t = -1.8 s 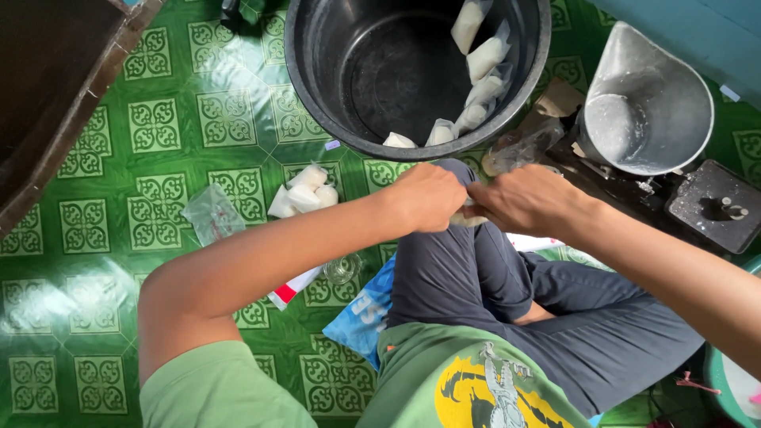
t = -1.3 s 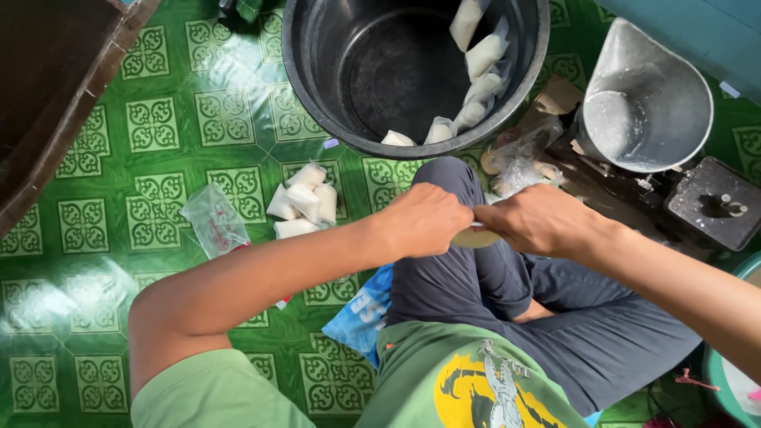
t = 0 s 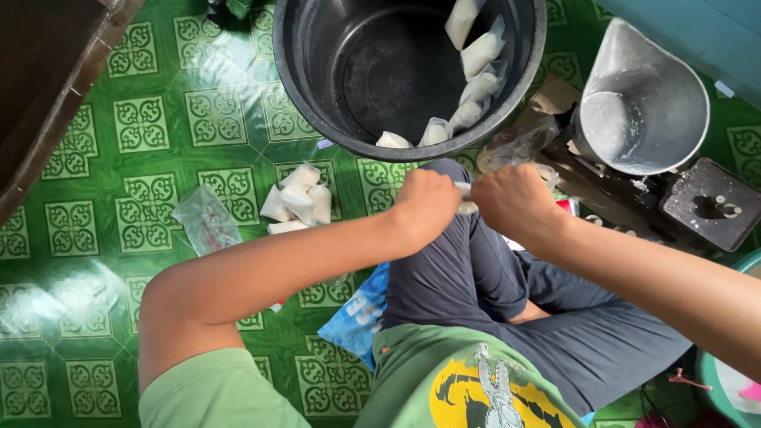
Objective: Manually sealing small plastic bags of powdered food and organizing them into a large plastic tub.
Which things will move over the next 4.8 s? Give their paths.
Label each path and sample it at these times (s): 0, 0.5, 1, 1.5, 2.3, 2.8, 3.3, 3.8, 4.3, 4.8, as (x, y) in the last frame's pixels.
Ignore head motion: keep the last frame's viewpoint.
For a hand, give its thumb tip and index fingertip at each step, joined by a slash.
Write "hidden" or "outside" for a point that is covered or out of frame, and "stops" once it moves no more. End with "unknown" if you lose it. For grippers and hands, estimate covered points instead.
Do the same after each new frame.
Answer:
small plastic bag of white powder: (465, 199) (469, 215) (471, 252) (472, 254) (462, 249) (478, 227) (624, 238) outside outside (590, 367)
left hand: (439, 199)/(438, 207) (443, 238)/(438, 232) (461, 246)/(445, 270) (462, 239)/(465, 266) (460, 251)/(469, 274) (468, 225)/(458, 251) (616, 217)/(576, 218) outside outside/(586, 427) (535, 350)/(511, 334)
right hand: (494, 190)/(500, 206) (502, 228)/(507, 237) (481, 247)/(512, 264) (480, 234)/(497, 260) (483, 252)/(475, 271) (486, 245)/(481, 250) (604, 262)/(623, 261) (544, 271)/(538, 297) (661, 395)/(650, 403) (657, 307)/(611, 306)

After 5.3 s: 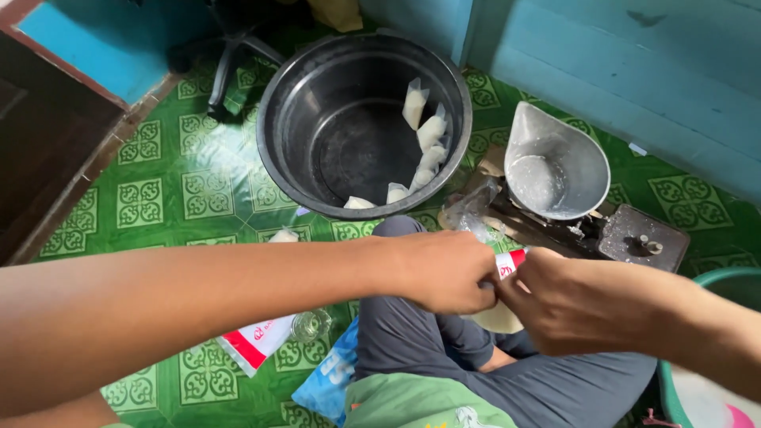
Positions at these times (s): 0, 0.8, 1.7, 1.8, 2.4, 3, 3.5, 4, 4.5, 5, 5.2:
small plastic bag of white powder: (498, 314) (492, 336) (487, 272) (480, 254) (599, 370) (440, 248) (416, 226) (408, 228) stops
left hand: (481, 296)/(459, 299) (479, 324)/(466, 333) (475, 269)/(471, 290) (477, 247)/(453, 259) (559, 369)/(534, 361) (441, 235)/(432, 238) (408, 219)/(415, 230) (403, 222)/(409, 226) (410, 220)/(412, 219) (408, 217)/(410, 218) (412, 221)/(409, 206)
right hand: (546, 271)/(577, 276) (505, 311)/(514, 315) (502, 267)/(501, 290) (496, 257)/(485, 273) (527, 307)/(529, 320) (460, 231)/(475, 247) (435, 212)/(443, 231) (419, 216)/(421, 227) (421, 222)/(427, 204) (417, 221)/(419, 218) (414, 225)/(419, 218)

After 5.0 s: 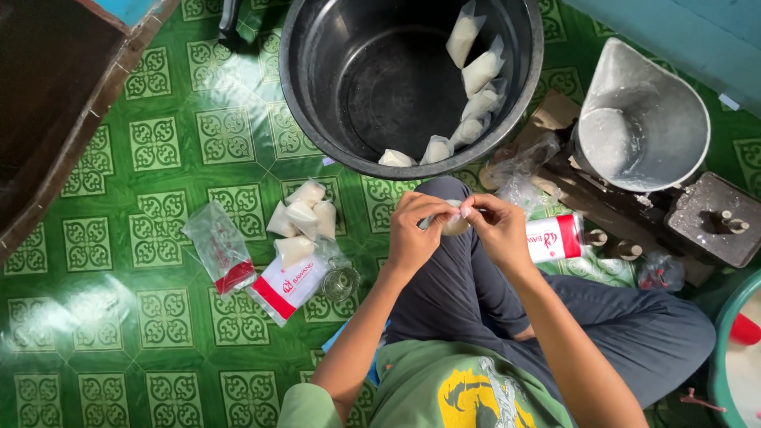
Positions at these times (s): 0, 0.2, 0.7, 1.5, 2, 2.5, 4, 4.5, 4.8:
left hand: (455, 209)/(457, 212) (460, 215)/(457, 199) (455, 217)/(453, 216) (457, 219)/(456, 218) (456, 220)/(455, 211) (454, 230)/(457, 217) (446, 213)/(436, 215) (458, 231)/(445, 207) (458, 225)/(455, 209)
right hand: (461, 210)/(463, 206) (457, 213)/(463, 205) (453, 223)/(459, 207) (463, 213)/(466, 208) (470, 225)/(466, 216) (461, 228)/(466, 228) (465, 217)/(466, 220) stops

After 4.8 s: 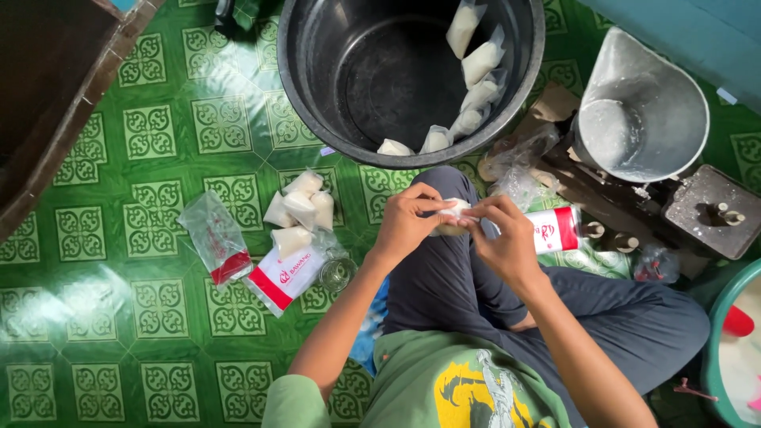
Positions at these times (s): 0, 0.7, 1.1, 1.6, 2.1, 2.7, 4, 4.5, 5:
left hand: (457, 219)/(455, 203) (452, 212)/(445, 228) (456, 213)/(448, 225) (463, 214)/(451, 218) (456, 221)/(452, 220) (458, 210)/(449, 219) (457, 209)/(449, 211) (459, 215)/(440, 201) (463, 219)/(453, 210)
right hand: (464, 217)/(466, 214) (480, 205)/(478, 210) (479, 207)/(481, 209) (465, 206)/(472, 221) (471, 220)/(464, 219) (466, 212)/(470, 211) (454, 207)/(463, 209) (455, 213)/(457, 207) (458, 213)/(459, 213)

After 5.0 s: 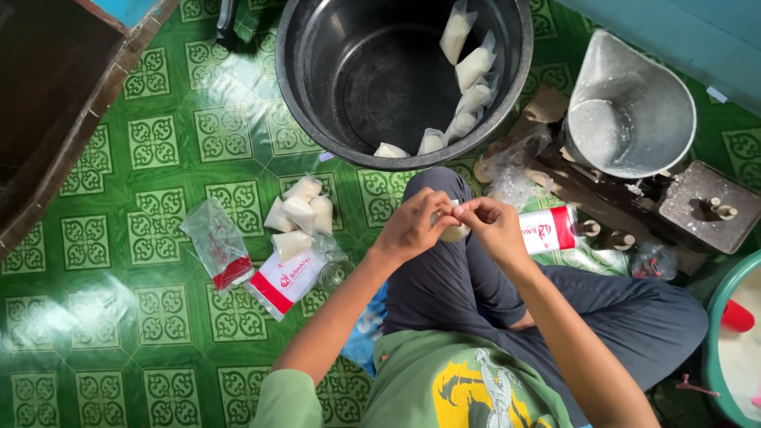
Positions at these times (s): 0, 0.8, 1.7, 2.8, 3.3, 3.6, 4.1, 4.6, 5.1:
left hand: (458, 217)/(448, 209) (450, 215)/(446, 207) (456, 223)/(453, 206) (456, 216)/(449, 206) (460, 218)/(463, 218) (458, 220)/(453, 221) (445, 205)/(441, 210) (461, 214)/(447, 215) (461, 213)/(446, 214)
right hand: (454, 212)/(455, 212) (464, 210)/(458, 214) (462, 215)/(461, 211) (458, 222)/(467, 223) (459, 216)/(464, 228) (462, 218)/(465, 223) (460, 228)/(463, 233) (462, 225)/(467, 229) (435, 260)/(473, 205)

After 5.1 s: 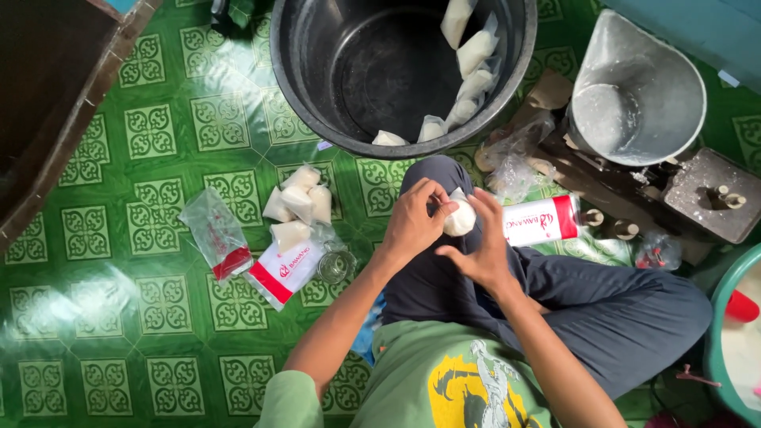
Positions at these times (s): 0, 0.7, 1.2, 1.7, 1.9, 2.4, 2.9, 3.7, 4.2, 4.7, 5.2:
small plastic bag of white powder: (458, 215) (491, 212) (450, 227) (309, 217) (287, 245) (301, 252) (233, 242) stops
small plastic bag of white powder: (389, 139) (389, 139) (389, 139) (389, 139) (389, 139) (389, 139) (389, 139) (389, 139) (384, 158) (379, 150) (388, 98)
left hand: (458, 205)/(444, 206) (453, 221)/(453, 200) (437, 247)/(438, 204) (293, 223)/(286, 218) (270, 251)/(278, 254) (305, 260)/(288, 264) (380, 197)/(366, 193) (400, 212)/(382, 201) (402, 217)/(386, 205) (399, 213)/(383, 202) (397, 205)/(377, 189)
right hand: (432, 252)/(471, 196) (534, 207)/(495, 185) (506, 225)/(475, 183) (477, 224)/(481, 203) (485, 230)/(486, 209) (496, 187)/(484, 196) (485, 205)/(487, 217) (398, 138)/(395, 134) (396, 170)/(411, 163) (393, 147)/(403, 153) (412, 103)/(430, 110)

